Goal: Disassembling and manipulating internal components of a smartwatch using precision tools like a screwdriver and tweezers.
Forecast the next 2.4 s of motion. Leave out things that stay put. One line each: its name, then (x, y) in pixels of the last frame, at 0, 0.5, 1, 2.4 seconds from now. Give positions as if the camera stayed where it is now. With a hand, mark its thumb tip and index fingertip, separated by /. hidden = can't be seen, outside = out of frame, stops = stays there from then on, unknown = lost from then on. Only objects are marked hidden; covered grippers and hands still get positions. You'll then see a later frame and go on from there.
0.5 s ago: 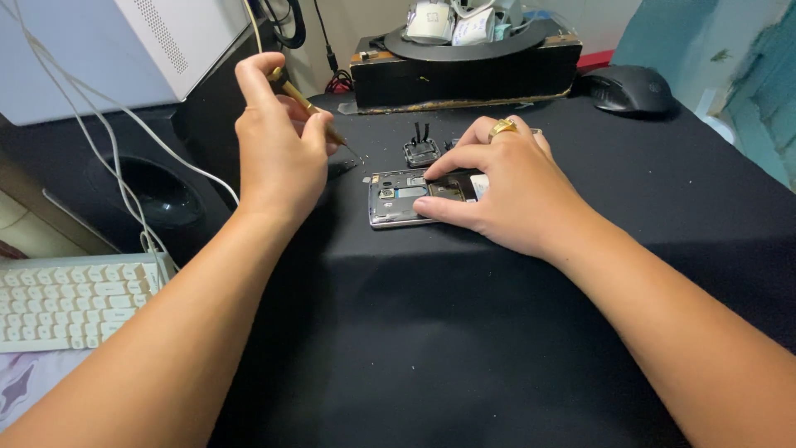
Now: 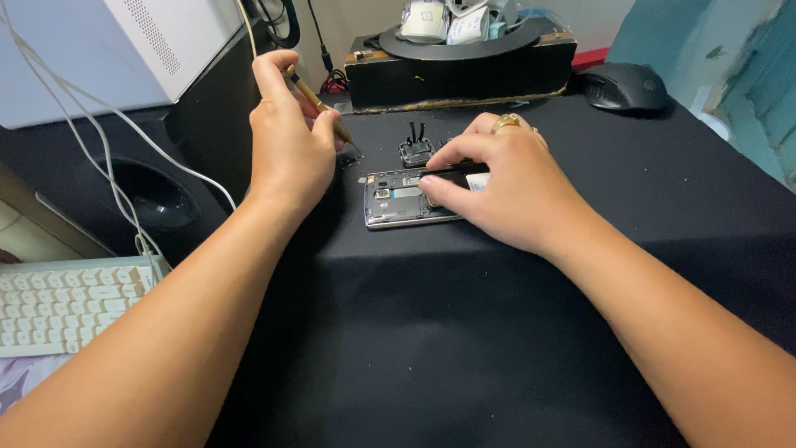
gold precision screwdriver: (323, 112) (317, 101) (358, 112) (371, 120)
left hand: (332, 113)/(300, 63) (328, 104)/(295, 55) (362, 115)/(324, 73) (381, 129)/(340, 57)
right hand: (424, 184)/(428, 172) (441, 170)/(434, 166) (437, 171)/(436, 157) (446, 174)/(432, 175)

